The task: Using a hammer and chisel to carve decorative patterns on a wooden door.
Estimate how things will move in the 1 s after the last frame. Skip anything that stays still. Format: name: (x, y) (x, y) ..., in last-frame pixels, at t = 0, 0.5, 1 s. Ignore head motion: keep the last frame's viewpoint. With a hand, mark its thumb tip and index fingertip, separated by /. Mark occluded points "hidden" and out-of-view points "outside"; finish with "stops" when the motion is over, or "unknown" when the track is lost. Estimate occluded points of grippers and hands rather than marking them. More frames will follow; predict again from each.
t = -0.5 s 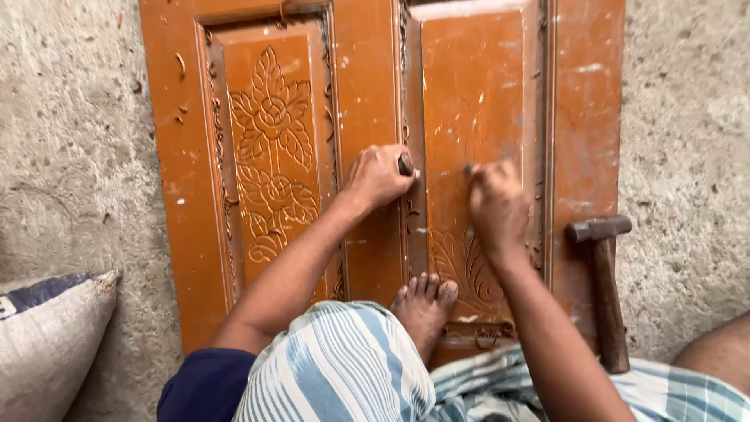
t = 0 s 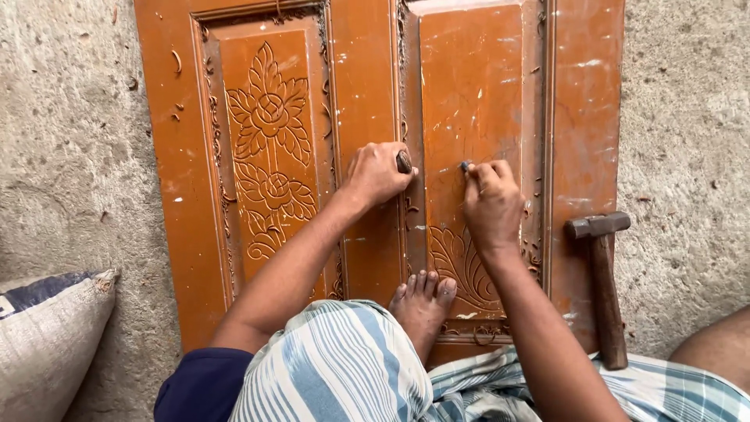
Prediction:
blue-tipped marker pen: (468, 168) (470, 165) (565, 135)
right hand: (472, 172)/(474, 174) (472, 170)/(475, 174) (552, 141)/(558, 135)

